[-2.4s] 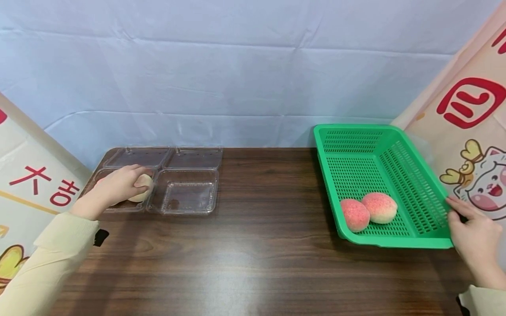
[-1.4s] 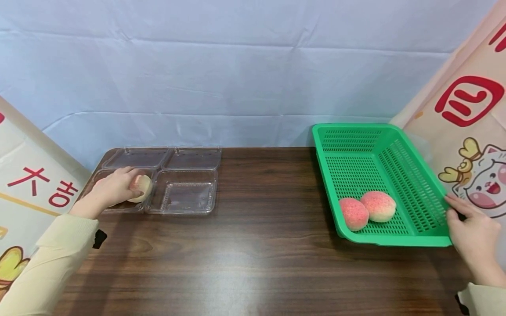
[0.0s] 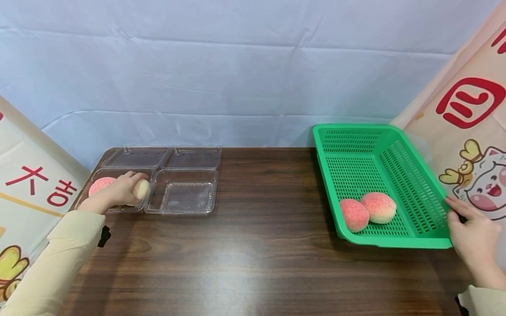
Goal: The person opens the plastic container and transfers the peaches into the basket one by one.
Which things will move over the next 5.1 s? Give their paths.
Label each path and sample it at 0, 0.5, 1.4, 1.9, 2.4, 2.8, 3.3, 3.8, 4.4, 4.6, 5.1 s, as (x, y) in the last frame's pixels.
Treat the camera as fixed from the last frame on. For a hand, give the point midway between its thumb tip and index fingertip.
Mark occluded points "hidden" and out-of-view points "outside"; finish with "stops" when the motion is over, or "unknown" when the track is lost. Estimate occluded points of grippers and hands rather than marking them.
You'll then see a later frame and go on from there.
pale yellow and pink peach: (138, 190) (138, 188) (135, 183) (136, 181) (138, 180) (140, 179) (145, 179) (150, 179) (158, 179) (160, 179) (165, 181)
left hand: (151, 190) (150, 189) (148, 183) (149, 182) (151, 180) (153, 179) (158, 180) (164, 180) (170, 180) (172, 181) (178, 182)

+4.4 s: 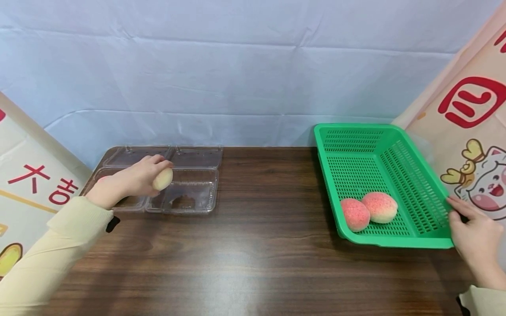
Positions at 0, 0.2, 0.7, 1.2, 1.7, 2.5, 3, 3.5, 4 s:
pale yellow and pink peach: (160, 178) (161, 178) (166, 180) (171, 181) (175, 183) (183, 183) (189, 184) (196, 184) (202, 185)
left hand: (171, 179) (173, 179) (179, 181) (183, 183) (187, 184) (195, 186) (200, 187) (207, 186) (213, 188)

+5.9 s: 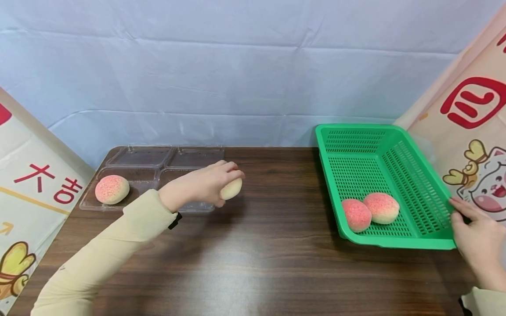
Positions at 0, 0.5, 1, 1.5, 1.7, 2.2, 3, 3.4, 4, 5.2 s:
pale yellow and pink peach: (228, 187) (235, 187) (240, 187) (246, 187) (248, 187) (257, 186) (267, 185) (275, 183) (284, 182) (309, 181)
left hand: (239, 190) (245, 191) (251, 191) (256, 191) (259, 190) (266, 190) (278, 189) (286, 188) (295, 186) (321, 183)

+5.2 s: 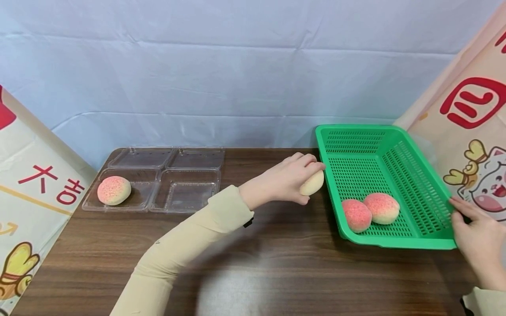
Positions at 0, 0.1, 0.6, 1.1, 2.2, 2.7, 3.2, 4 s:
pale yellow and pink peach: (309, 181) (312, 181) (321, 182) (331, 183) (349, 177) (354, 171) (360, 172) (358, 178)
left hand: (321, 184) (324, 184) (334, 184) (344, 185) (361, 180) (366, 175) (373, 176) (370, 182)

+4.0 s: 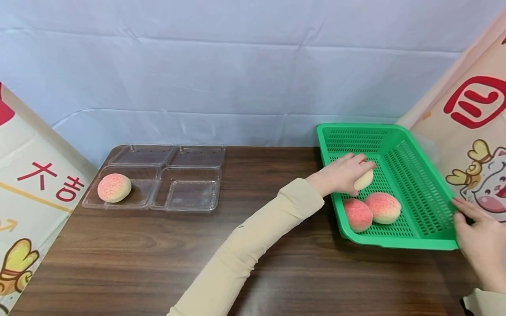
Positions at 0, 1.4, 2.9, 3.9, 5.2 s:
pale yellow and pink peach: (361, 177) (351, 189) stops
left hand: (373, 182) (366, 189) (359, 192) (346, 195) (322, 201)

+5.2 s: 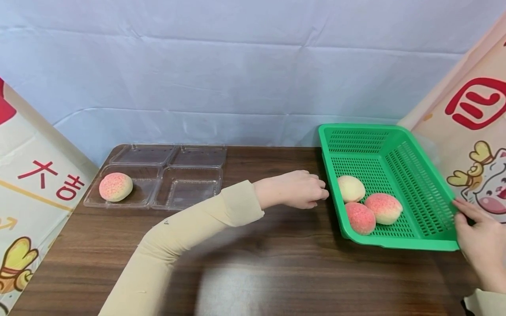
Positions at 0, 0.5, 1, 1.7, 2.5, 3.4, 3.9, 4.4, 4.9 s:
left hand: (324, 201) (315, 203) (304, 204) (294, 206) (283, 207) (270, 203) (264, 198) (256, 195) (249, 194)

